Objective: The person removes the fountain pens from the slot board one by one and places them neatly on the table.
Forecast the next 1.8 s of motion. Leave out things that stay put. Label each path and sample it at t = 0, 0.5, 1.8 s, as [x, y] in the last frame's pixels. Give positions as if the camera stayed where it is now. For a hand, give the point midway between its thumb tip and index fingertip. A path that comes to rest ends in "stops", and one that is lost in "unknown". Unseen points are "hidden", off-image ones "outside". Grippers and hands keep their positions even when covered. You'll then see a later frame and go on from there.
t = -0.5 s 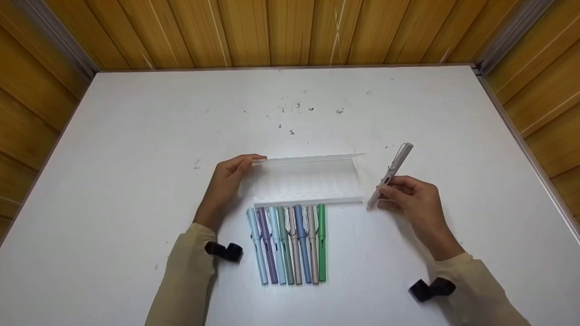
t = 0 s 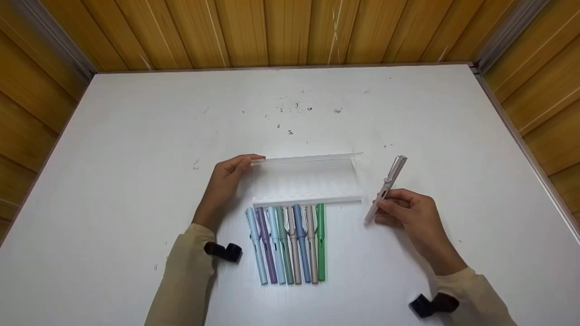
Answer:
pale pink fountain pen: [386, 189] [371, 204] [340, 243]
right hand: [382, 202] [370, 218] [345, 257]

